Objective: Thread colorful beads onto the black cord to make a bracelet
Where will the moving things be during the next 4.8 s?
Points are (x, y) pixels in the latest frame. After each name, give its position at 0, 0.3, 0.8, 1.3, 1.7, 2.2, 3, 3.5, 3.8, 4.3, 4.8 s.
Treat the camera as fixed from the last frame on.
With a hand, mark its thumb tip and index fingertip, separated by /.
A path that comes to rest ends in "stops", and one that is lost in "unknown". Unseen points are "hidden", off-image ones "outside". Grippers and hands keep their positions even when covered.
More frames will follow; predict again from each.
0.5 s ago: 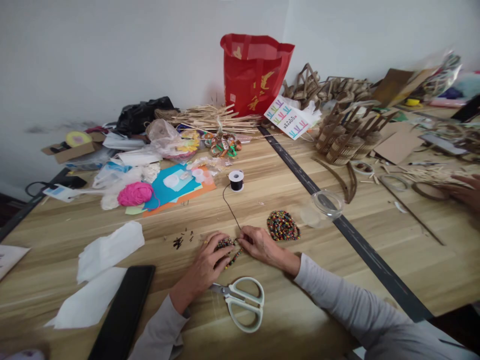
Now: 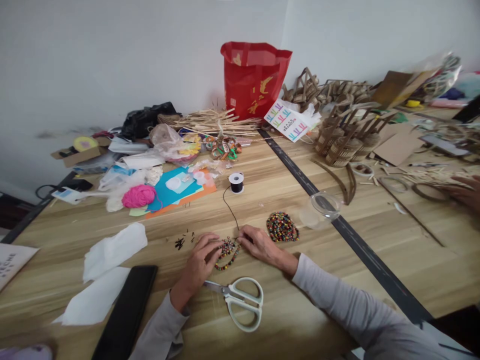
black cord strung with colorful beads: (232, 260) (228, 260) (229, 260) (229, 258) (229, 257) (231, 252) (241, 268) (245, 267) (240, 236) (241, 236) (241, 264)
small bead: hidden hidden hidden hidden hidden hidden hidden hidden (210, 259) (211, 259) (219, 246)
left hand: (220, 249)/(226, 244) (218, 246)/(223, 242) (232, 246)/(237, 248) (230, 243)/(234, 246) (231, 244)/(235, 247) (231, 245)/(233, 249) (239, 252)/(236, 255) (221, 244)/(226, 246) (208, 251)/(212, 253) (210, 260)/(213, 266) (217, 248)/(220, 250)
right hand: (240, 240)/(241, 242) (239, 241)/(240, 244) (237, 247)/(237, 250) (237, 246)/(236, 245) (237, 244)/(236, 247) (238, 241)/(240, 244) (249, 257)/(253, 259) (237, 249)/(237, 252) (230, 257)/(229, 260) (227, 252)/(226, 257) (230, 240)/(233, 241)

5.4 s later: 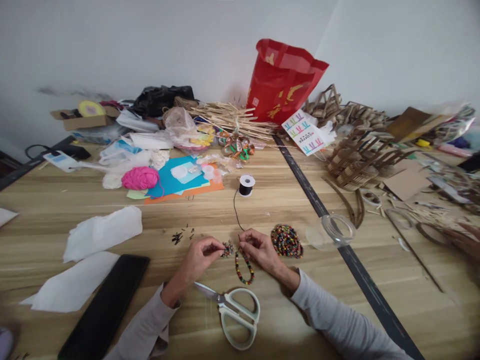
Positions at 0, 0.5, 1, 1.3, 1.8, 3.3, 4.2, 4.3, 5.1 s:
right hand: (239, 244)/(241, 243) (235, 250)/(235, 253) (236, 257)/(235, 262) (236, 256)/(235, 261) (235, 256)/(235, 261) (232, 260)/(232, 258) (233, 257)/(233, 259) stops

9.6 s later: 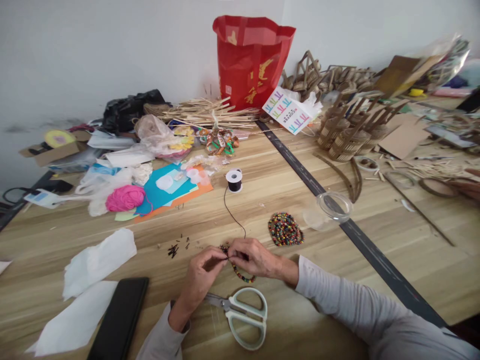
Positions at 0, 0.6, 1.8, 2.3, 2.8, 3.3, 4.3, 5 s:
black cord strung with colorful beads: (244, 277) (243, 277) (244, 278) (243, 281) (241, 285) (245, 284) (223, 277) (221, 251)
left hand: (225, 260)/(227, 262) (226, 261)/(227, 262) (225, 257)/(226, 264) (222, 256)/(222, 262) (231, 253)/(234, 259) (234, 252)/(235, 257) (232, 260)/(232, 260) (230, 246)/(229, 245)
right hand: (232, 259)/(232, 262) (232, 259)/(231, 261) (232, 262)/(229, 263) (245, 256)/(240, 258) (239, 261)/(238, 258) (241, 251)/(249, 250) (233, 261)/(230, 265) (230, 243)/(228, 245)

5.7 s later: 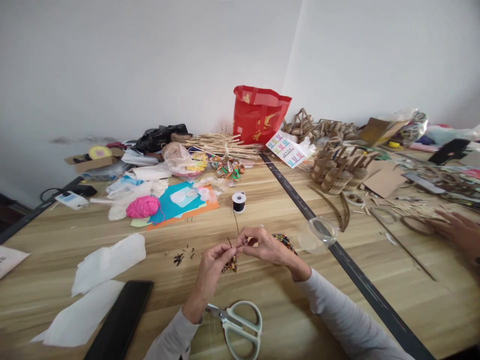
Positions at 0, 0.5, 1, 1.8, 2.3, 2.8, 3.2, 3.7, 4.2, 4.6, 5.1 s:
black cord strung with colorful beads: (231, 265) (233, 277) (227, 279) (225, 283) (225, 292) (225, 279) (225, 279) (225, 277) (225, 290) (222, 280) (224, 279)
left hand: (237, 249)/(237, 256) (242, 257)/(237, 264) (241, 262)/(233, 268) (235, 262)/(232, 272) (217, 262)/(219, 270) (197, 258)/(203, 254) (197, 256)/(204, 256) (196, 257)/(202, 261) (215, 262)/(218, 270) (232, 258)/(230, 267) (235, 258)/(232, 272)
right hand: (239, 249)/(239, 249) (241, 251)/(241, 254) (246, 245)/(247, 247) (235, 264)/(231, 268) (244, 267)/(241, 271) (249, 267)/(248, 273) (250, 267)/(248, 273) (249, 268)/(247, 273) (243, 271)/(242, 274) (233, 262)/(231, 265) (233, 258)/(230, 259)

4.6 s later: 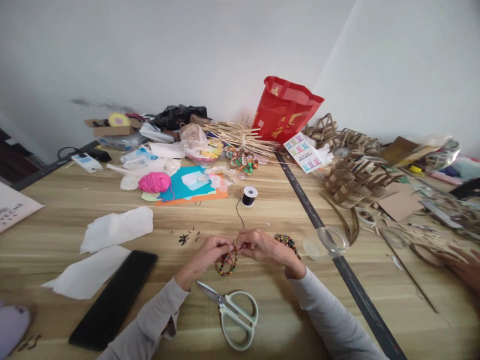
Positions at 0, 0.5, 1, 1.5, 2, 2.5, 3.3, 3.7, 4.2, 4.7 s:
black cord strung with colorful beads: (227, 267) (228, 266) (229, 265) (228, 262) (227, 261) (230, 261) (230, 254) (230, 250) (230, 249) (235, 248)
left hand: (239, 248)/(235, 257) (243, 249)/(237, 261) (240, 245)/(237, 259) (238, 250)/(235, 255) (237, 250)/(231, 255) (241, 256)/(238, 262) (235, 244)/(232, 251) (237, 241)/(231, 243) (235, 243)/(228, 246) (234, 250)/(230, 251)
right hand: (239, 252)/(236, 254) (239, 248)/(236, 249) (239, 246)/(239, 249) (238, 247)/(238, 249) (238, 249)/(232, 251) (238, 245)/(234, 247) (236, 243)/(235, 246) (238, 241)/(238, 244) (235, 248)/(234, 251) (241, 239)/(235, 240)

